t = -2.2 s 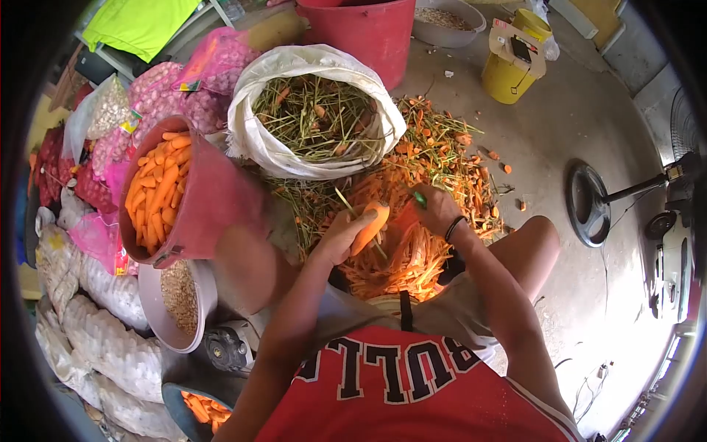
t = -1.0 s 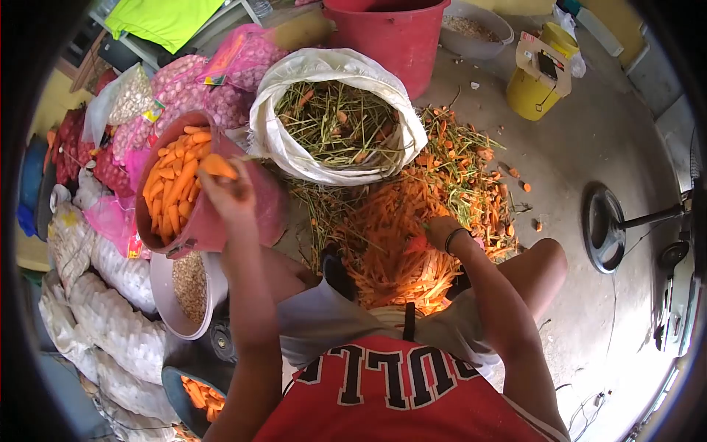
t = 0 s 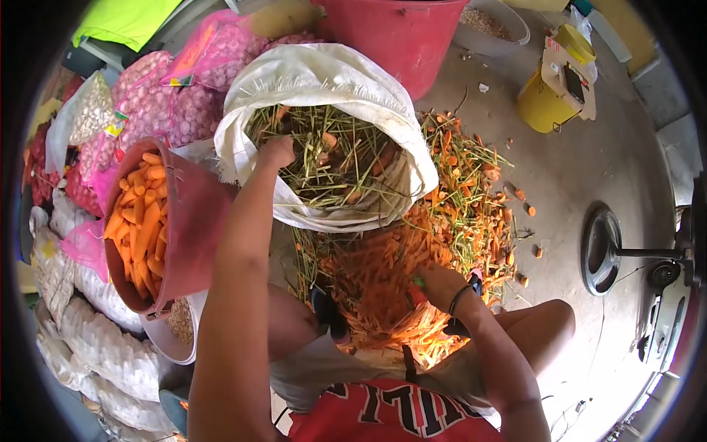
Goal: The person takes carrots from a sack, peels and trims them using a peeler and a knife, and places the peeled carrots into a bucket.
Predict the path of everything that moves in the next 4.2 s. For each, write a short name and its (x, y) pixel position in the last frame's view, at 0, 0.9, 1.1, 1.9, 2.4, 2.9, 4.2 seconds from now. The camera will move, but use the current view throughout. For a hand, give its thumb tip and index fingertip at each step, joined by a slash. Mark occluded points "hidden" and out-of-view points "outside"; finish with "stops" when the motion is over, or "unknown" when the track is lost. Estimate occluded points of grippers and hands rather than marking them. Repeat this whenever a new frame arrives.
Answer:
medium carrot: hidden (316, 237) (385, 303) (387, 307) (391, 306) (385, 308) (377, 308)
green-handled knife: (418, 282) (440, 278) (448, 287) (415, 302) (409, 296) (409, 307) (451, 294)
red vegetable peeler: (416, 296) (431, 299) (433, 306) (403, 320) (400, 317) (401, 336) (432, 318)
left hand: (286, 150)/(287, 147) (298, 260)/(299, 217) (387, 305)/(388, 282) (403, 322)/(400, 296) (407, 322)/(397, 305) (394, 326)/(390, 310) (382, 312)/(366, 294)
right hand: (426, 284)/(422, 276) (448, 286)/(441, 271) (449, 295)/(445, 282) (415, 306)/(419, 295) (408, 301)/(415, 291) (399, 323)/(409, 312) (439, 307)/(444, 284)

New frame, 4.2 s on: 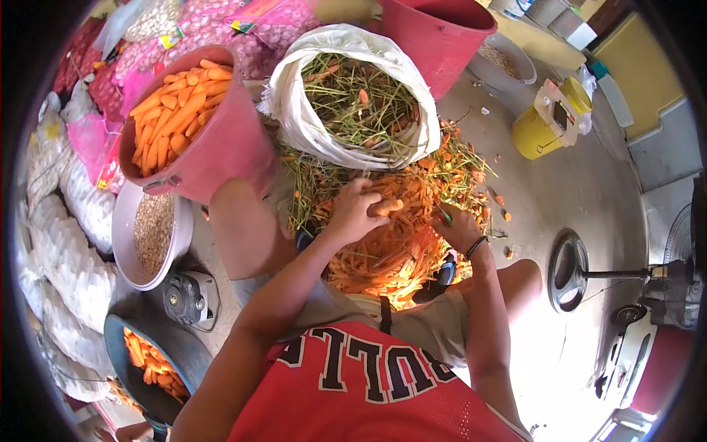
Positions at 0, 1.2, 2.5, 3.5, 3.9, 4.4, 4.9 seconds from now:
medium carrot: (384, 208) (380, 222) (380, 221) (380, 231) (378, 230) (380, 228) (379, 223)
green-handled knife: (444, 215) (430, 222) (423, 228) (470, 192) (467, 192) (472, 193) (439, 215)
red vegetable peeler: (425, 236) (394, 228) (390, 233) (437, 194) (432, 195) (437, 195) (408, 219)
left hand: (387, 214)/(378, 192) (387, 200)/(403, 201) (386, 202)/(396, 199) (389, 205)/(399, 211) (386, 206)/(397, 212) (385, 203)/(395, 207) (387, 199)/(396, 205)
right hand: (433, 223)/(438, 208) (395, 228)/(421, 194) (397, 227)/(424, 196) (435, 192)/(468, 176) (434, 191)/(466, 175) (439, 191)/(470, 179) (406, 219)/(436, 189)

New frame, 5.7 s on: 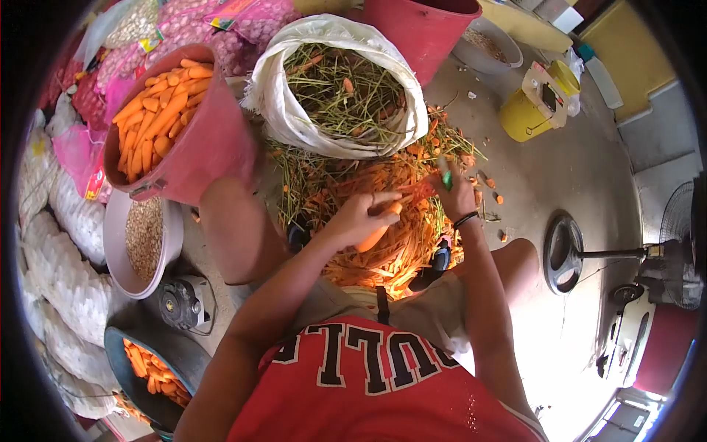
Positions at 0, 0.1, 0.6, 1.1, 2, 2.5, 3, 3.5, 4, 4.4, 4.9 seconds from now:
medium carrot: (378, 229) (383, 212) (379, 204) (382, 200) hidden hidden hidden hidden hidden hidden hidden
large long carrot: (313, 62) (313, 62) (313, 62) (313, 62) (313, 62) (292, 73) (302, 56) (323, 26) (401, 167) (399, 176) (364, 191)
green-handled knife: (445, 175) (435, 187) (415, 199) (403, 205) hidden hidden hidden hidden (435, 187) (428, 193) (420, 202)
red vegetable peeler: (418, 191) (411, 200) (393, 216) (384, 226) (387, 250) (386, 249) (392, 240) (377, 231) (384, 227) (390, 224) (397, 219)
left hand: (398, 215)/(400, 196) (382, 195)/(384, 171) (393, 200)/(393, 189) (392, 207)/(387, 193) (337, 189)/(328, 189) (326, 61)/(321, 58) (328, 75)/(327, 70) (322, 29)/(318, 20) (395, 167)/(395, 157) (391, 175)/(394, 167) (369, 186)/(368, 178)
right hand: (431, 176)/(445, 164) (424, 187)/(432, 174) (407, 201)/(408, 188) (400, 207)/(402, 195) (395, 233)/(392, 233) (392, 229)/(385, 226) (395, 222)/(392, 220) (388, 210)/(387, 200) (426, 181)/(430, 170) (417, 191)/(420, 189) (410, 202)/(414, 193)

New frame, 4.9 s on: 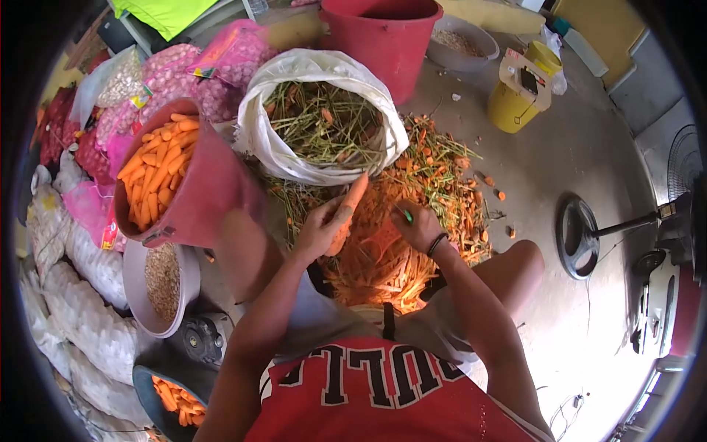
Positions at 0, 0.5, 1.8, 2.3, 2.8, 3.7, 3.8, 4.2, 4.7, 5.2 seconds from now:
large long carrot: (346, 214) (361, 227) (353, 228) (351, 232) (356, 237) (359, 247) (359, 241) (361, 245) stops
green-handled knife: (405, 214) (400, 223) (387, 239) (423, 206) (441, 188) (428, 193) (445, 182) (436, 186) stops
red vegetable peeler: (386, 235) (391, 250) (360, 250) (387, 218) (410, 194) (399, 203) (413, 190) (406, 195) stops
left hand: (348, 209)/(349, 201) (366, 227)/(361, 213) (351, 211)/(363, 204) (350, 214)/(362, 208) (353, 219)/(368, 217) (358, 227)/(370, 219) (359, 223)/(373, 218) (361, 227)/(374, 230) stops
right hand: (395, 217)/(399, 207) (395, 239)/(400, 227) (365, 244)/(380, 214) (393, 212)/(412, 190) (409, 194)/(435, 172) (400, 199)/(426, 176) (413, 188)/(441, 171) stops

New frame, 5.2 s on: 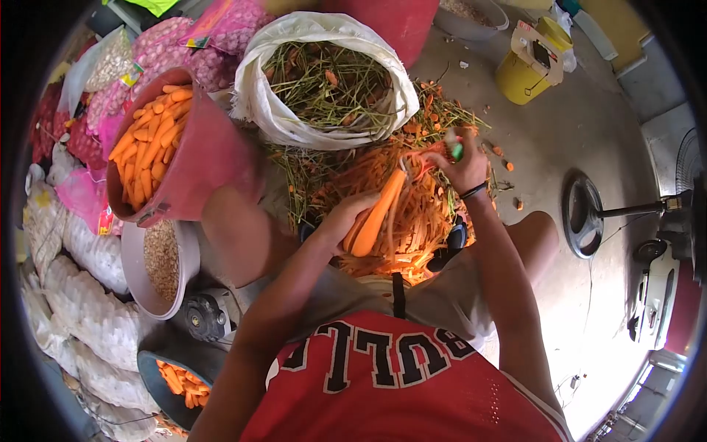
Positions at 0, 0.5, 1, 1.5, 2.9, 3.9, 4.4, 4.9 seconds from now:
large long carrot: (377, 214) (374, 216) (373, 216) (372, 214) (351, 187) (363, 188) (346, 179) (351, 177)
green-handled knife: (455, 148) (459, 150) (457, 150) (453, 151) (406, 183) (385, 200) (387, 193) (371, 183)
red vegetable peeler: (422, 158) (426, 157) (424, 157) (420, 160) (386, 200) (368, 238) (369, 224) hidden
left hand: (374, 192)/(387, 199) (374, 194)/(388, 199) (374, 194)/(386, 200) (371, 194)/(383, 204) (340, 164)/(359, 165) (356, 167)/(356, 168) (329, 158)/(345, 158) (341, 160)/(358, 156)
right hand: (425, 155)/(454, 135) (428, 152)/(460, 134) (425, 157)/(454, 139) (421, 157)/(448, 137) (393, 188)/(408, 177) (366, 218)/(381, 187) (370, 211)/(387, 189) (360, 230)/(386, 182)

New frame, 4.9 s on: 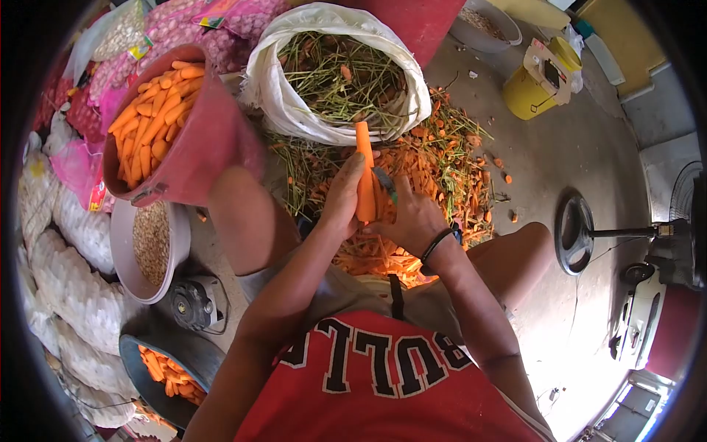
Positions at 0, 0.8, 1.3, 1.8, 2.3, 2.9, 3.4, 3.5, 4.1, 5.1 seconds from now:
large long carrot: (366, 175) (366, 178) (358, 179) (383, 197) (378, 217) (366, 197) (368, 202) (369, 202) (370, 190) (350, 213)
green-handled knife: (386, 182) (383, 191) (379, 212) (404, 209) (431, 206) (399, 160) (394, 176) (391, 186) (379, 209) (435, 224)
red vegetable peeler: hidden hidden hidden hidden (360, 256) (374, 234) hidden hidden hidden hidden
left hand: (358, 157)/(374, 155) (359, 160)/(376, 157) (345, 160)/(360, 163) (311, 138)/(378, 158) (387, 174)/(408, 210) (360, 161)/(381, 157) (364, 165)/(384, 167) (363, 165)/(385, 166) (369, 171)/(372, 169) (355, 183)/(361, 191)
right hand: (370, 229)/(400, 183) (369, 231)/(396, 196) (366, 216)/(381, 213) (414, 239)/(432, 202) (410, 218)/(429, 197) (381, 212)/(412, 161) (365, 221)/(403, 177) (365, 219)/(399, 182) (371, 212)/(378, 221) (432, 240)/(436, 214)

